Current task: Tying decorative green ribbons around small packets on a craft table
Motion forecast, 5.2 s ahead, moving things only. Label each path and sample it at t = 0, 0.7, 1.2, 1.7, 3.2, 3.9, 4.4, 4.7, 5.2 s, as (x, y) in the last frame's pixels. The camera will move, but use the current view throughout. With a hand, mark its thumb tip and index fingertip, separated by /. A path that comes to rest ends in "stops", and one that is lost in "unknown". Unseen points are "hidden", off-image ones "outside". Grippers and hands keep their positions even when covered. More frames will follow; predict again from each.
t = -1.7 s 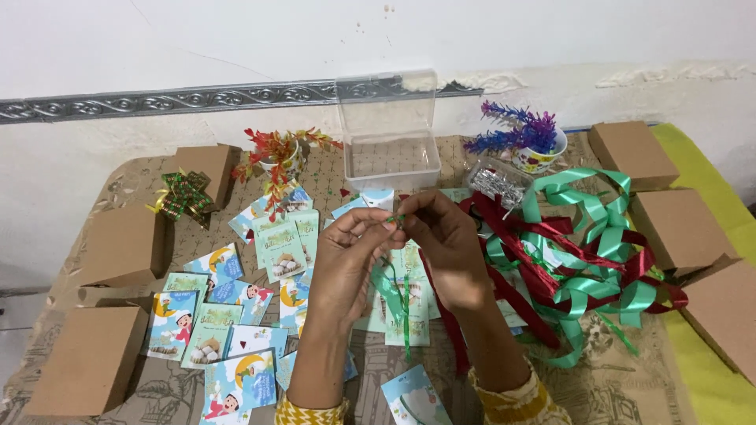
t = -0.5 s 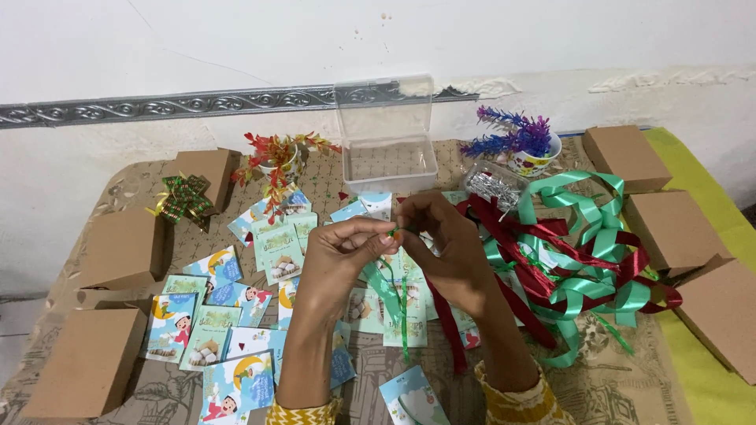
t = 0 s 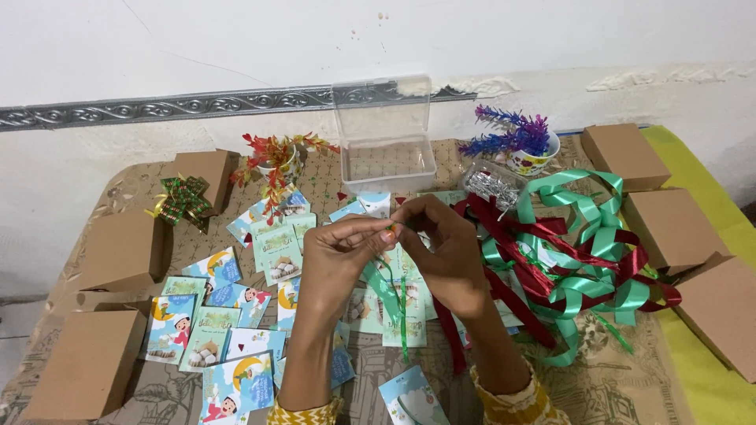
right hand: (400, 224)/(393, 221) (396, 224)/(385, 235) (400, 227)/(395, 238) (408, 233)/(401, 230) (398, 241)/(392, 234) (409, 224)/(402, 224) (405, 227)/(399, 228) (407, 224)/(403, 229) (408, 224)/(405, 229)

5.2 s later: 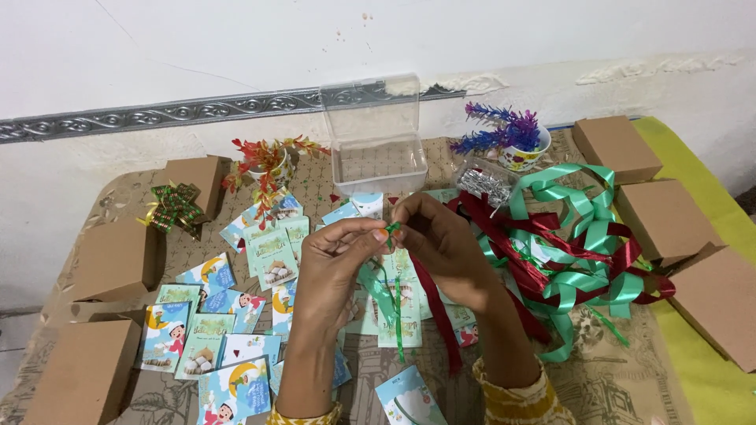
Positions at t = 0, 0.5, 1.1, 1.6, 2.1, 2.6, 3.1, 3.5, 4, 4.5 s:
short thin green ribbon: (392, 230) (390, 234) (386, 231) (389, 222) (382, 219) (391, 226) (388, 223) (428, 217) (376, 246) (366, 232)
left hand: (383, 234)/(383, 224) (382, 235)/(383, 226) (383, 234)/(383, 225) (383, 232)/(384, 221) (371, 230)/(371, 218) (384, 232)/(383, 220) (380, 234)/(377, 220) (367, 242)/(374, 221) (355, 255)/(371, 253) (335, 228)/(346, 228)
right hand: (395, 226)/(393, 230) (399, 224)/(393, 225) (397, 223)/(386, 225) (399, 222)/(395, 225) (395, 222)/(392, 211) (400, 222)/(395, 210) (414, 207)/(402, 209) (442, 203)/(435, 201) (390, 248)/(382, 239) (390, 238)/(385, 242)

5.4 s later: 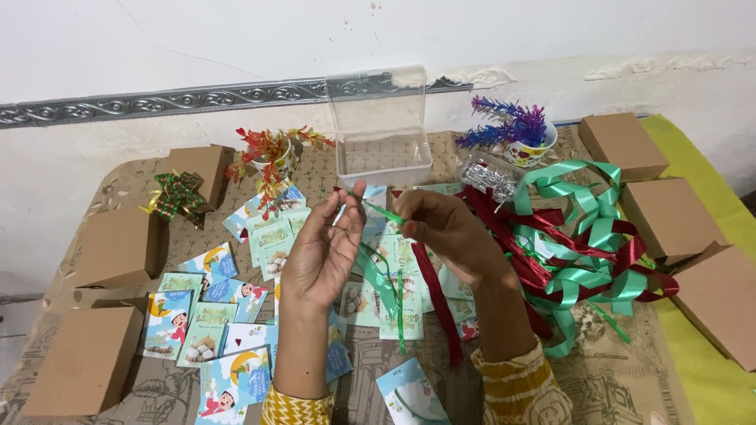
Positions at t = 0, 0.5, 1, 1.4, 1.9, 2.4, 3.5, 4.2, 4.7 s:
left hand: (336, 201)/(345, 194) (362, 207)/(372, 202) (385, 228)/(391, 220) (350, 213)/(363, 215) (344, 208)/(354, 204) (376, 215)/(378, 206) (380, 219)/(375, 214) (383, 218)/(358, 207) (376, 220)/(376, 210)
right hand: (399, 221)/(401, 219) (424, 191)/(419, 190) (412, 197)/(406, 194) (420, 197)/(414, 193) (417, 203)/(414, 199) (403, 201)/(399, 196) (388, 209)/(391, 207) (391, 210)/(386, 207) (389, 210)/(384, 209)

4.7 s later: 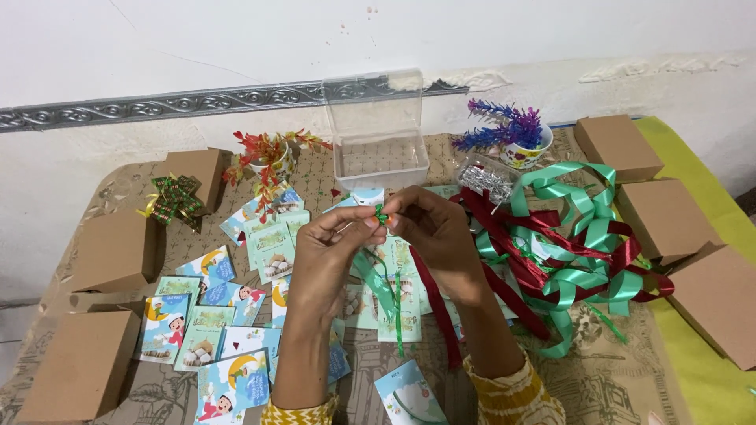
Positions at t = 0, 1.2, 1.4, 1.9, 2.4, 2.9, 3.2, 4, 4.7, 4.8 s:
short thin green ribbon: (380, 216) (378, 211) (372, 213) (374, 220) (374, 219) (379, 215) (379, 217) (385, 229) (378, 235) (378, 235)
left hand: (374, 222)/(374, 212) (368, 223)/(368, 214) (365, 225)/(363, 214) (369, 228)/(368, 221) (368, 226)/(368, 214) (377, 225)/(373, 213) (376, 226)/(374, 213) (383, 238)/(386, 225) (370, 232)/(372, 226) (371, 232)/(372, 227)
right hand: (388, 212)/(382, 211) (393, 210)/(388, 209) (386, 214)/(379, 213) (384, 217)/(377, 221) (387, 213)/(374, 221) (390, 208)/(383, 210) (393, 211)/(382, 211) (387, 227)/(386, 226) (382, 221)/(377, 232) (384, 222)/(377, 232)

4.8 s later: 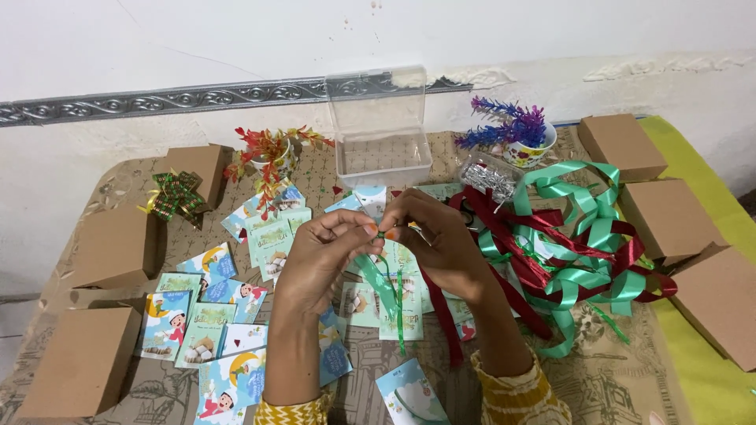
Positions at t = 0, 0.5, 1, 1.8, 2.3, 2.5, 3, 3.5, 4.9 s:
short thin green ribbon: (382, 234) (392, 227) (389, 216) (378, 225) (384, 221) (385, 220) stops
left hand: (374, 230)/(375, 225) (388, 234)/(388, 225) (382, 220)/(385, 213) (371, 224)/(370, 219) (376, 226)/(376, 218) (378, 226)/(377, 220) (376, 221)/(376, 215) (379, 218)/(379, 213) (371, 212)/(372, 211)
right hand: (388, 221)/(381, 230) (394, 227)/(392, 223) (396, 213)/(384, 212) (384, 220)/(373, 222) (396, 219)/(385, 214) (388, 222)/(379, 215) (388, 216)/(387, 218) (395, 216)/(394, 218) (397, 220)/(399, 217)

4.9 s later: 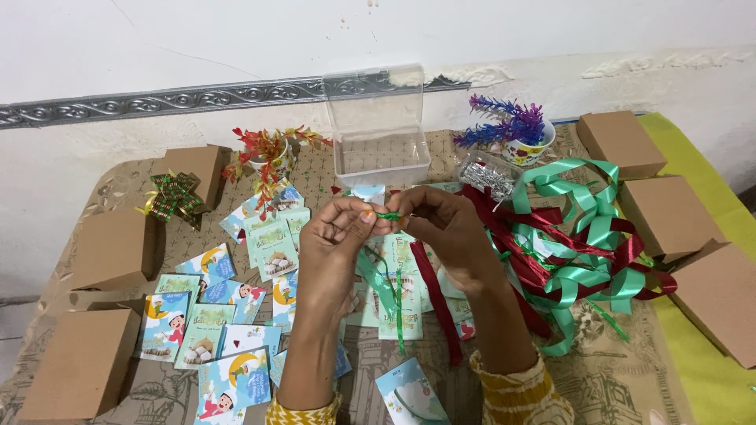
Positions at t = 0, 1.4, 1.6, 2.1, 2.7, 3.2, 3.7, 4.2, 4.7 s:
left hand: (370, 211)/(370, 211) (385, 220)/(371, 196) (385, 220)/(373, 197) (386, 227)/(378, 203) (385, 224)/(375, 205) (385, 224)/(375, 206) (386, 229)/(376, 208) (382, 224)/(371, 203) (382, 227)/(371, 202)

